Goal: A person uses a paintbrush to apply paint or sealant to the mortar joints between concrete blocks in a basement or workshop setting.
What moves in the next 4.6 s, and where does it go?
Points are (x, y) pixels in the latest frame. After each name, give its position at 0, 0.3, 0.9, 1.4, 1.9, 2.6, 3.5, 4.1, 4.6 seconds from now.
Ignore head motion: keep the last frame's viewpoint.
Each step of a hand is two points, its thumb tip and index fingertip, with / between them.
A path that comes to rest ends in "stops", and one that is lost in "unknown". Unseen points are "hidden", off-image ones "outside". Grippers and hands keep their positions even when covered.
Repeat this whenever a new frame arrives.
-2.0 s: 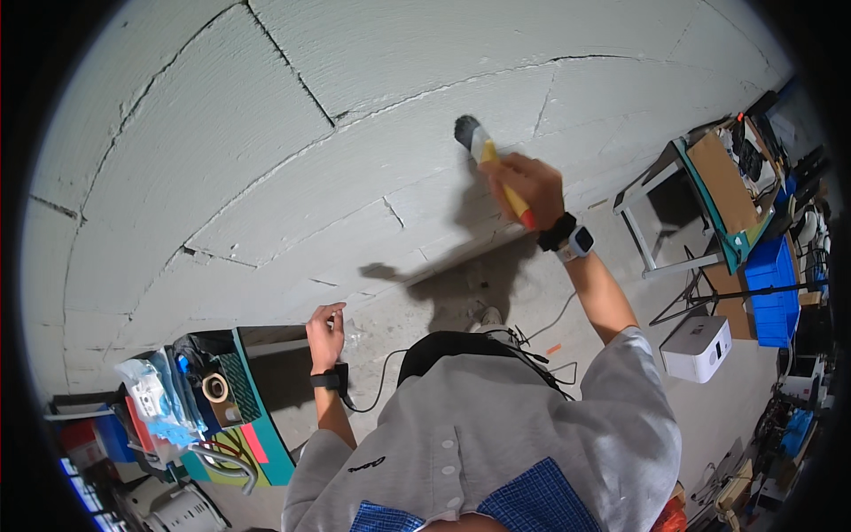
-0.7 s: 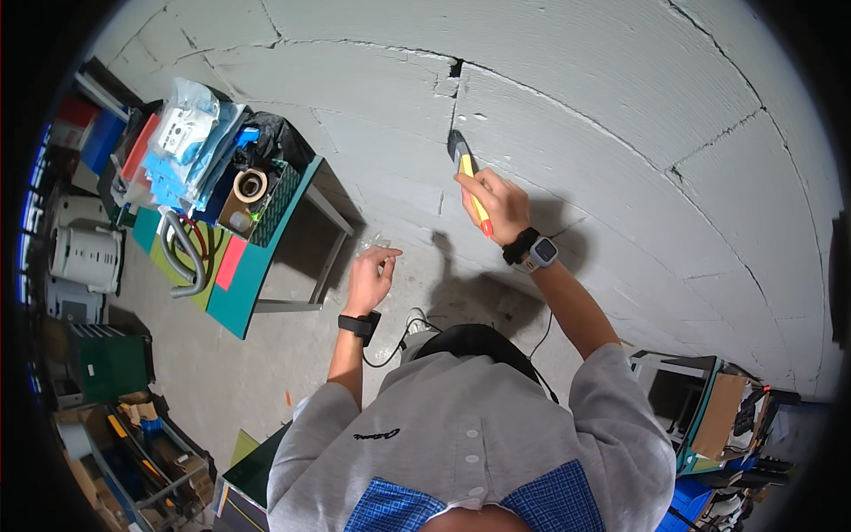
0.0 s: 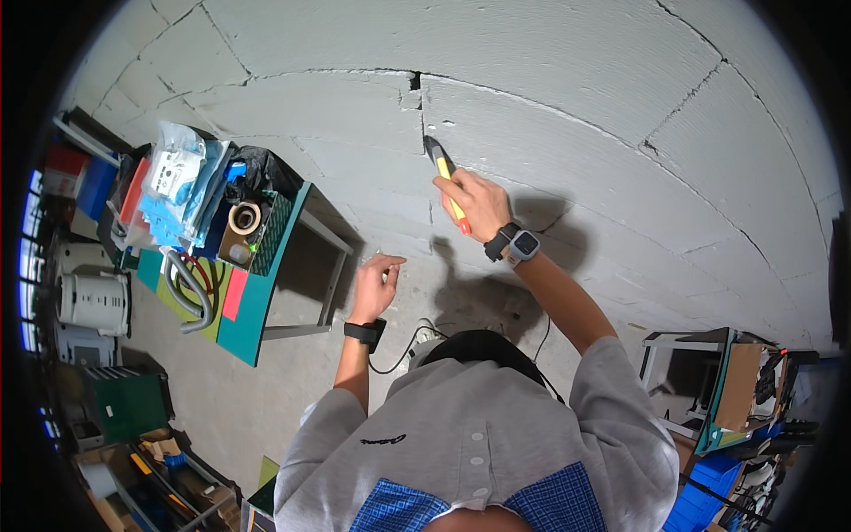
yellow-handled paintbrush: (445, 178) (488, 189) (563, 224) (604, 237) (619, 247) (643, 268) (682, 313) (687, 350) (714, 275)
left hand: (396, 263)/(403, 257) (397, 266)/(404, 260) (404, 264)/(410, 258) (419, 256)/(426, 253) (429, 245)/(435, 242) (435, 244)/(438, 241) (427, 245)/(434, 243) (456, 237)/(462, 236) (447, 233)/(454, 232)
right hand: (453, 192)/(438, 178) (488, 203)/(480, 190) (556, 232)/(555, 214) (601, 243)/(601, 230) (613, 254)/(613, 238) (642, 274)/(647, 262) (679, 313)/(682, 305) (686, 331)/(684, 341) (713, 265)/(716, 257)

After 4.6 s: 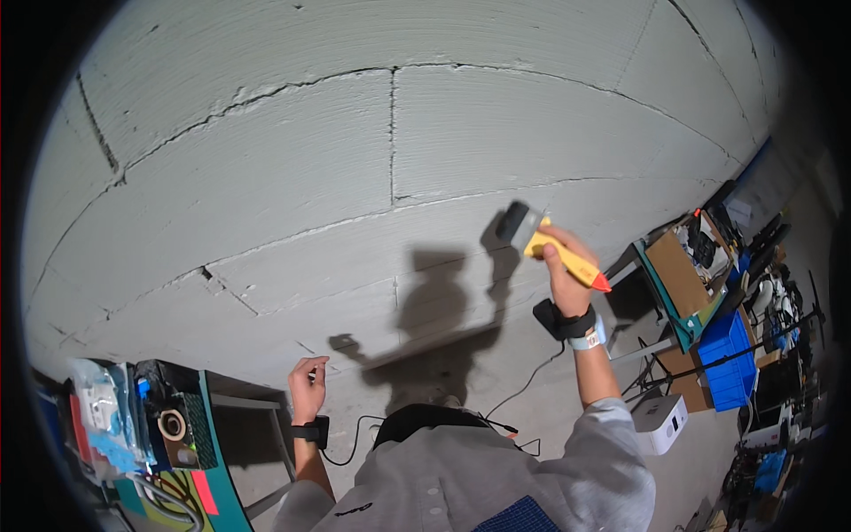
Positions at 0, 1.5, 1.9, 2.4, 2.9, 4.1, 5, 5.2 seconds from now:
yellow-handled paintbrush: (549, 245) (543, 141) (628, 146) (664, 142) (670, 144) (498, 150) (465, 141) (560, 137)
left hand: (320, 362)/(325, 356) (329, 363)/(335, 358) (327, 370)/(332, 366) (330, 368)/(335, 362) (338, 366)/(343, 361) (315, 389)/(319, 382) (308, 389)/(311, 384) (308, 400)/(311, 393)
right hand: (542, 238)/(541, 227) (529, 139)/(527, 119) (622, 137)/(623, 122) (660, 133)/(660, 122) (665, 136)/(666, 124) (478, 167)/(484, 128) (460, 142)/(455, 116) (554, 133)/(551, 111)

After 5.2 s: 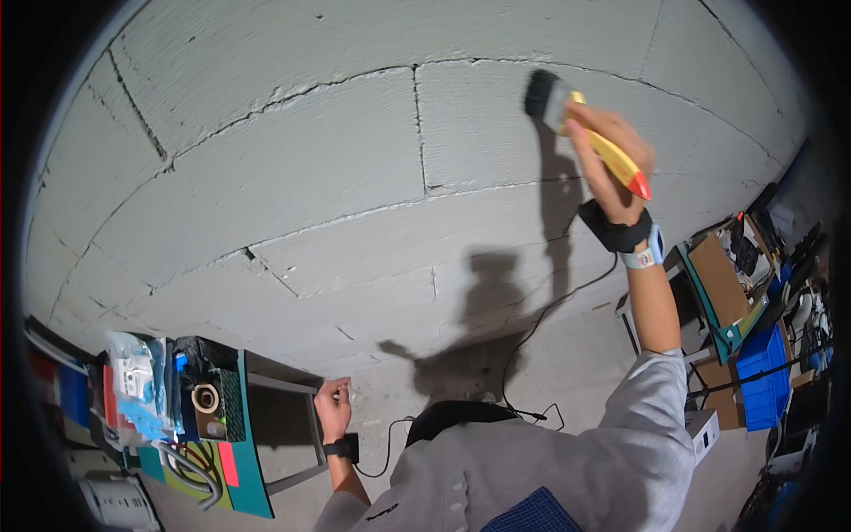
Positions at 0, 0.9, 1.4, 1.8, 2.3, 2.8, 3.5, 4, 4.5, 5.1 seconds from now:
yellow-handled paintbrush: (582, 128) (645, 144) (666, 152) (714, 160) (716, 153) (633, 194) (504, 159) (573, 159) (616, 160) (675, 158)
left hand: (342, 383)/(346, 377) (369, 357)/(376, 353) (368, 356)/(373, 352) (361, 357)/(365, 354) (366, 352)/(369, 349) (355, 363)/(360, 359) (345, 367)/(348, 360) (346, 358)/(350, 353) stops
right hand: (576, 124)/(572, 102) (635, 142)/(637, 124) (657, 148)/(660, 130) (709, 152)/(712, 142) (712, 144)/(714, 136) (633, 191)/(635, 174) (493, 160)/(491, 140) (564, 156)/(563, 140) (609, 156)/(609, 141) (670, 151)/(671, 140)

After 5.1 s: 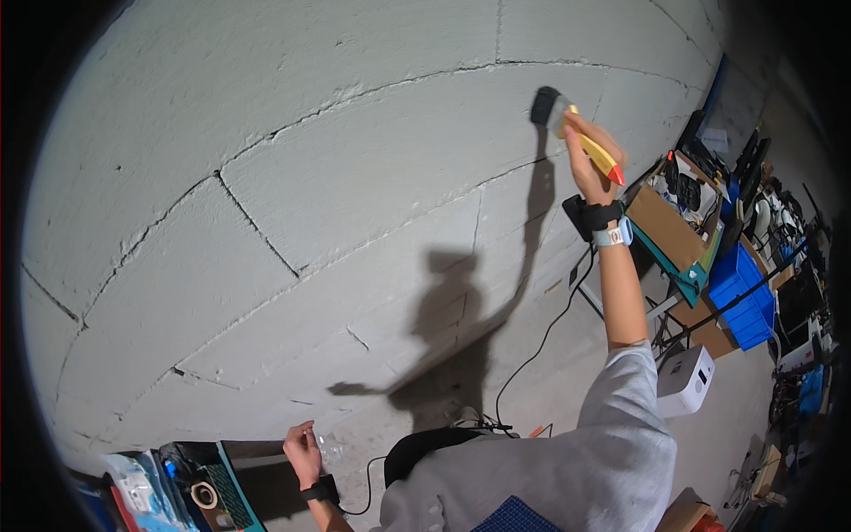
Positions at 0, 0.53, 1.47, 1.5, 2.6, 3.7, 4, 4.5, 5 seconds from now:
yellow-handled paintbrush: (574, 132) (613, 124) (515, 208) (499, 217) (401, 223) (565, 151) (545, 161) (571, 157) (624, 144)
right hand: (566, 126)/(564, 112) (605, 117)/(605, 105) (513, 195)/(509, 177) (490, 214)/(483, 196) (393, 222)/(384, 208) (558, 144)/(557, 130) (538, 157)/(533, 143) (566, 153)/(563, 140) (615, 135)/(616, 126)

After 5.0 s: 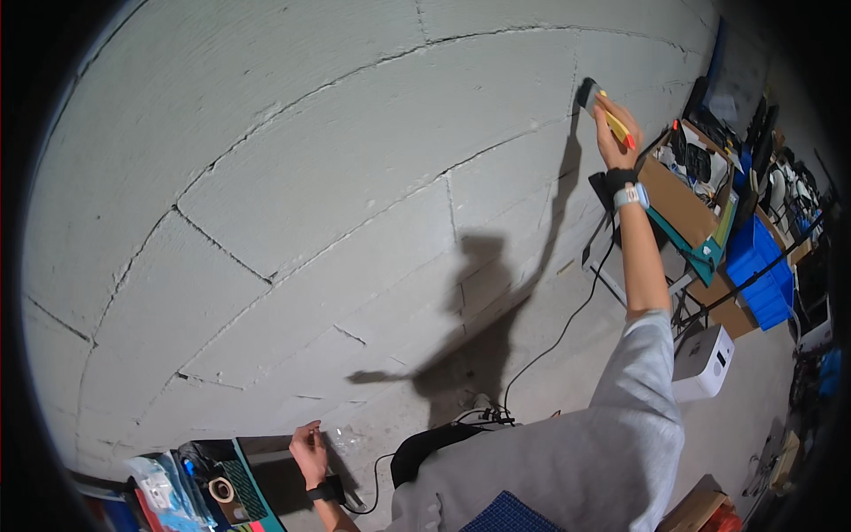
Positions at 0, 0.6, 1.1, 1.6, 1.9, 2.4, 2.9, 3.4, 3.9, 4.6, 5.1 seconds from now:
yellow-handled paintbrush: (606, 113) (371, 277) (324, 272) (377, 242) (439, 218) (503, 177) (556, 154) (583, 132) (517, 212) (335, 371) (343, 367)
left hand: (313, 426)/(315, 420) (313, 429)/(314, 423) (310, 446)/(311, 439) (316, 429)/(318, 422) (320, 427)/(322, 421) (319, 418)/(321, 414) (318, 413)/(320, 409) (316, 414)/(319, 408) (316, 387)/(319, 380) (354, 399)/(332, 383) (357, 386)/(339, 378)
right hand: (595, 104)/(596, 94) (360, 282)/(351, 264) (316, 274)/(299, 264) (371, 244)/(357, 233) (429, 215)/(420, 200) (495, 172)/(488, 156) (549, 148)/(547, 136) (577, 125)/(575, 116) (513, 210)/(512, 199) (341, 381)/(328, 374) (352, 362)/(332, 363)

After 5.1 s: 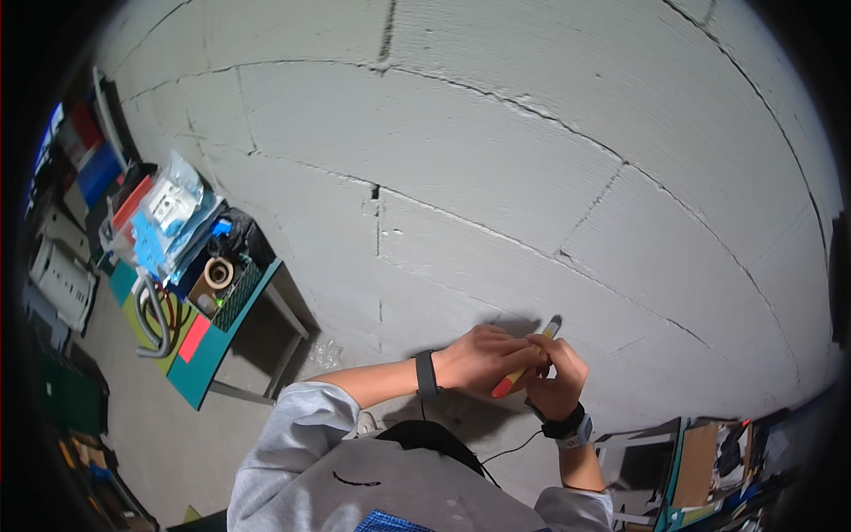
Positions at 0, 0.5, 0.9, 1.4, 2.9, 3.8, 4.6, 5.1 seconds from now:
yellow-handled paintbrush: (532, 354) (573, 346) (587, 214) (570, 186) (396, 133) (291, 111) (235, 95) (246, 115)
left hand: (519, 373)/(532, 360) (557, 365)/(579, 355) (593, 222)/(603, 216) (610, 173)/(603, 172) (426, 104)/(423, 114) (307, 88)/(305, 95) (240, 77)/(249, 82) (245, 98)/(255, 105)
right hand: (531, 356)/(532, 344) (579, 380)/(603, 364) (601, 450)/(610, 440) (575, 472)/(580, 463) (550, 456)/(549, 452) (519, 485)/(517, 482) (513, 492)/(510, 490) (512, 499)/(507, 495)

